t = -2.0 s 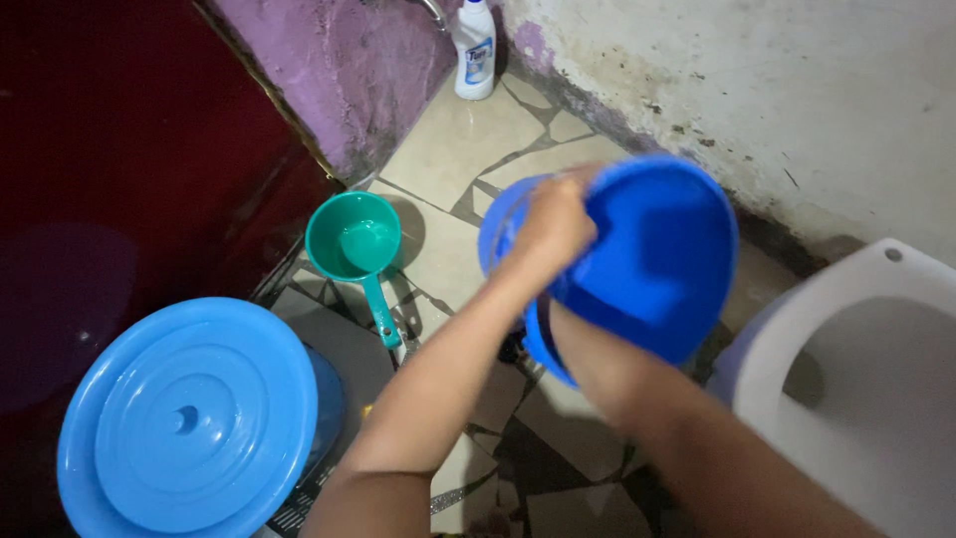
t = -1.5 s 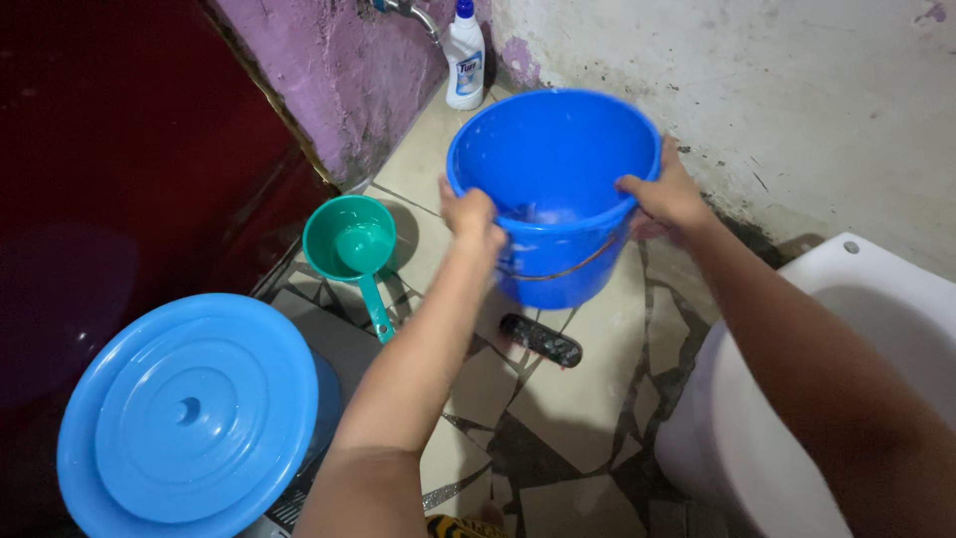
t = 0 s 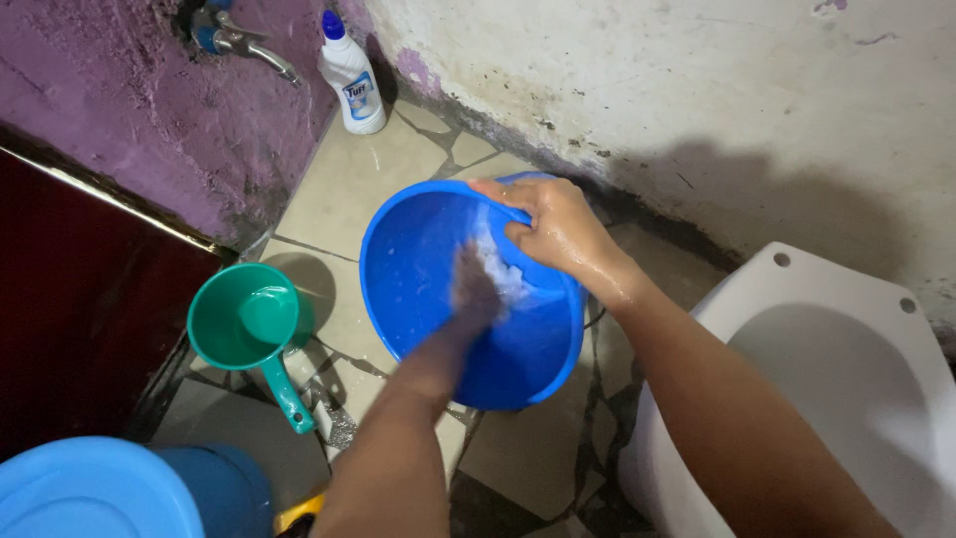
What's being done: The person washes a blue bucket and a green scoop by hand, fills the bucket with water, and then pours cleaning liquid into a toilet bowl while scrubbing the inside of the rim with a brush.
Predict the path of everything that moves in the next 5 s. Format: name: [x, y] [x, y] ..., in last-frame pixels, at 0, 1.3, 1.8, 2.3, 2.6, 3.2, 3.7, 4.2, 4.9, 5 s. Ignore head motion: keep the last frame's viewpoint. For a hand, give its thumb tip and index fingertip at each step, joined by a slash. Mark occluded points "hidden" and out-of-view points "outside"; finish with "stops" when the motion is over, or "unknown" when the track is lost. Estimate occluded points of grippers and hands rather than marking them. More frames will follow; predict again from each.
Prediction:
blue bucket with wire handle: [475, 291] [478, 233] [490, 152] [526, 188] [472, 258] [479, 293] [467, 270] [494, 325] stops
green plastic scoop: [249, 321] [249, 321] [249, 321] [249, 321] [249, 321] [249, 321] [254, 323] [383, 207] [467, 269] [476, 251]
left hand: [517, 295]/[499, 257] [380, 209]/[390, 220] [360, 134]/[377, 140] [433, 105]/[421, 127] [502, 165]/[444, 147] [447, 268]/[391, 211] [295, 325]/[295, 321] [464, 223]/[463, 218] [508, 223]/[490, 209] [508, 228]/[494, 220]
right hand: [513, 231]/[471, 185] [562, 280]/[570, 243] [590, 281]/[597, 254] [619, 271]/[618, 264] [618, 252]/[636, 249] [494, 306]/[503, 274] [503, 355]/[475, 324] [477, 269]/[440, 306] [500, 318]/[523, 319] [507, 309]/[529, 309]

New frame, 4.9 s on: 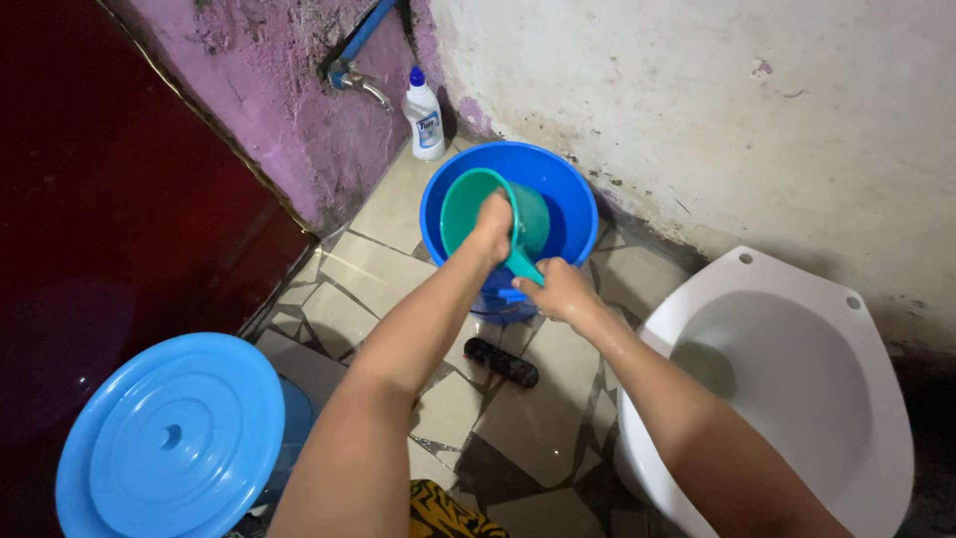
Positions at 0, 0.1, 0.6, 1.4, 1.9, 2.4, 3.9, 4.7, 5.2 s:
green plastic scoop: [494, 220] [502, 206] [413, 192] [509, 143] [461, 179] [493, 167] [396, 309] [386, 299] [383, 295]
yellow pump bottle: [349, 432] [349, 432] [349, 432] [349, 432] hidden hidden [370, 391] [367, 371] [368, 366]
left hand: [532, 220]/[519, 211] [531, 220]/[521, 217] [355, 216]/[360, 213] [477, 159]/[487, 162] [392, 172]/[445, 154] [480, 161]/[438, 98] [365, 369]/[357, 356] [336, 301]/[309, 301] [342, 304]/[309, 293]
right hand: [517, 279]/[536, 285] [523, 270]/[541, 276] [468, 240]/[453, 250] [539, 206]/[546, 210] [553, 232]/[521, 248] [474, 161]/[451, 175] [425, 335]/[451, 336] [428, 326]/[451, 321] [422, 324]/[446, 327]

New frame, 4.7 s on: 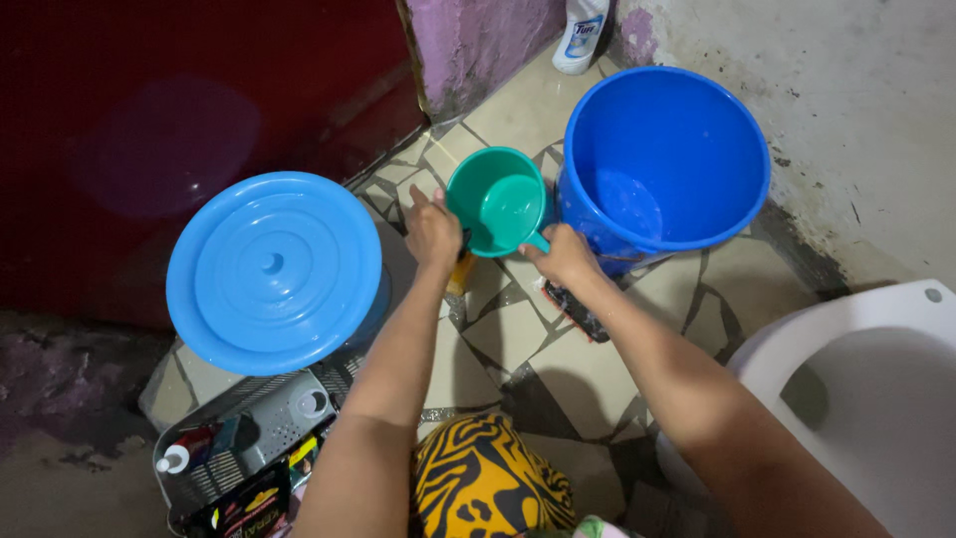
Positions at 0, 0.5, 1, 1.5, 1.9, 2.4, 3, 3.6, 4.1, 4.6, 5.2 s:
green plastic scoop: [497, 205] [496, 200] [502, 123] [581, 119] [676, 120] [727, 118] [746, 100] [740, 130] [697, 109] [703, 102] [679, 153]
left hand: [441, 189]/[412, 180] [444, 195]/[415, 172] [470, 251]/[462, 237] [575, 212]/[584, 175] [659, 199]/[667, 171] [685, 183]/[689, 166] [751, 155]/[741, 145] [709, 81]/[703, 47] [622, 66]/[666, 61] [615, 112]/[652, 90] [681, 181]/[676, 136]
right hand: [522, 248]/[545, 252] [517, 245]/[538, 257] [527, 199]/[526, 199] [618, 211]/[628, 184] [682, 212]/[703, 194] [710, 224]/[739, 215] [733, 192]/[720, 190] [785, 187]/[736, 201] [807, 196]/[738, 207] [704, 190]/[726, 201] [693, 240]/[721, 221]

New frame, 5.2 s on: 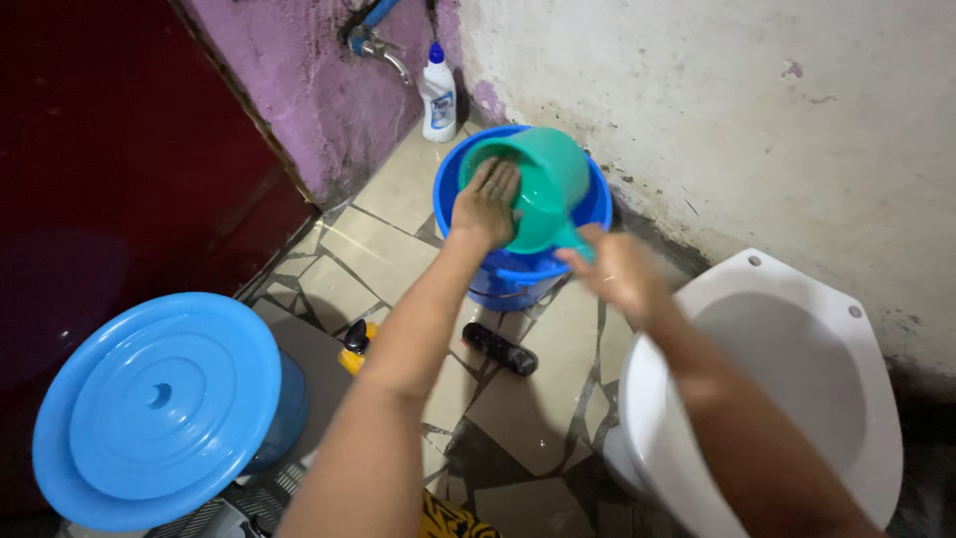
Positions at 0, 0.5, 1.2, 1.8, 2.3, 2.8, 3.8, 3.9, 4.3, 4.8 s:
blue bucket with wire handle: [520, 221] [520, 221] [520, 221] [520, 221] [520, 221] [520, 221] [520, 221] [520, 221] [500, 209] [439, 142]
green plastic scoop: [529, 187] [543, 186] [526, 177] [564, 156] [610, 146] [647, 175] [647, 77] [635, 86] [538, 98] [455, 138]
left hand: [545, 207]/[531, 171] [546, 227]/[543, 193] [540, 171]/[544, 201] [567, 210]/[562, 198] [574, 148]/[551, 113] [536, 107]/[558, 106] [570, 30]/[581, 25] [562, 48]/[572, 42] [526, 292]/[519, 279] [465, 220]/[447, 214]
right hand: [562, 255]/[582, 233] [571, 251]/[591, 226] [561, 275]/[567, 260] [576, 228]/[587, 219] [638, 194]/[612, 219] [761, 185]/[715, 227] [604, 92]/[591, 97] [583, 88]/[575, 92] [541, 140]/[536, 153] [476, 159]/[483, 172]

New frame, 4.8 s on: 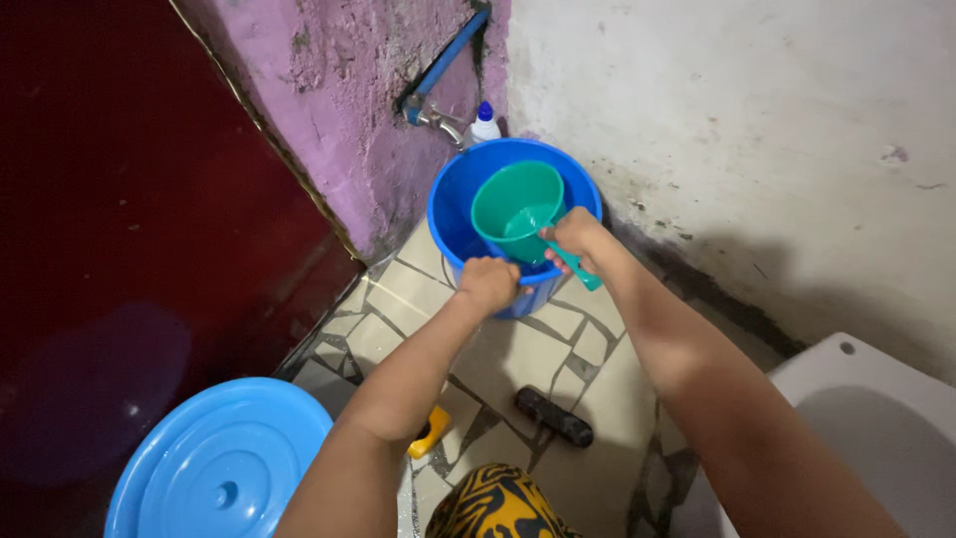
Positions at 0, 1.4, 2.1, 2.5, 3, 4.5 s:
green plastic scoop: [520, 212] [493, 192] [495, 195] [577, 160] [640, 222] [656, 291]
left hand: [527, 292]/[507, 284] [451, 77]/[452, 80] [459, 105]/[458, 107] [513, 199]/[496, 216] [591, 257]/[586, 242] [610, 311]/[613, 296]
right hand: [540, 233]/[547, 246] [498, 222]/[505, 229] [509, 218]/[519, 225] [597, 205]/[600, 216] [665, 285]/[683, 282] [687, 354]/[696, 344]

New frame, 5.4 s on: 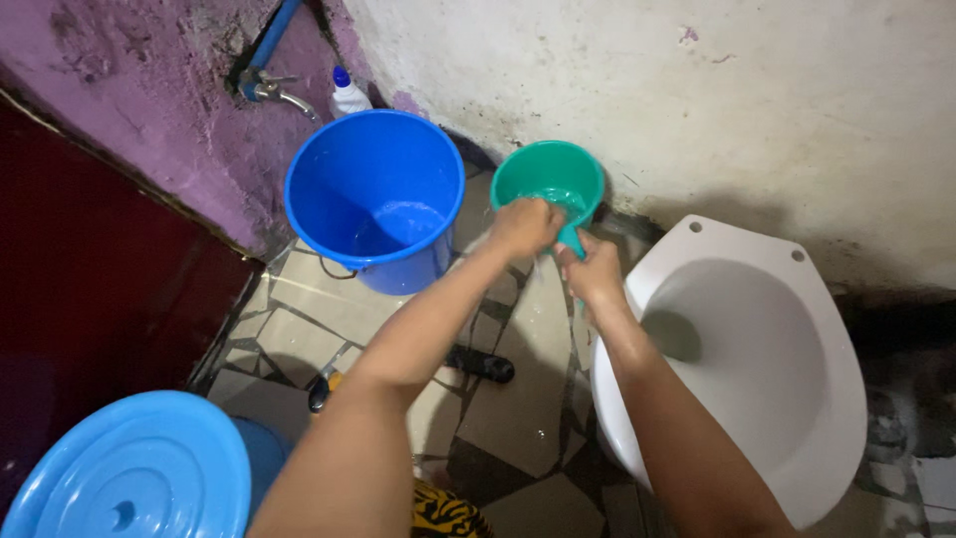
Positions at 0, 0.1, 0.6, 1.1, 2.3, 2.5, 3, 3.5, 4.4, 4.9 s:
green plastic scoop: [548, 190] [560, 183] [530, 151] [481, 137] [521, 133] [505, 154] [483, 142] [437, 105] [451, 102] [536, 88]
left hand: [559, 220]/[559, 214] [565, 207]/[567, 193] [463, 122]/[475, 109] [421, 89]/[440, 78] [422, 152]/[442, 148] [424, 153]/[442, 149] [413, 121]/[442, 111] [396, 140]/[425, 114] [425, 130]/[449, 107] [464, 144]/[482, 135]
right hand: [555, 244]/[556, 236] [564, 237]/[558, 236] [548, 202]/[536, 215] [562, 179]/[555, 207] [555, 127]/[578, 130] [551, 139]/[573, 145] [533, 147]/[531, 154] [488, 129]/[494, 108] [504, 132]/[497, 132] [525, 131]/[516, 145]

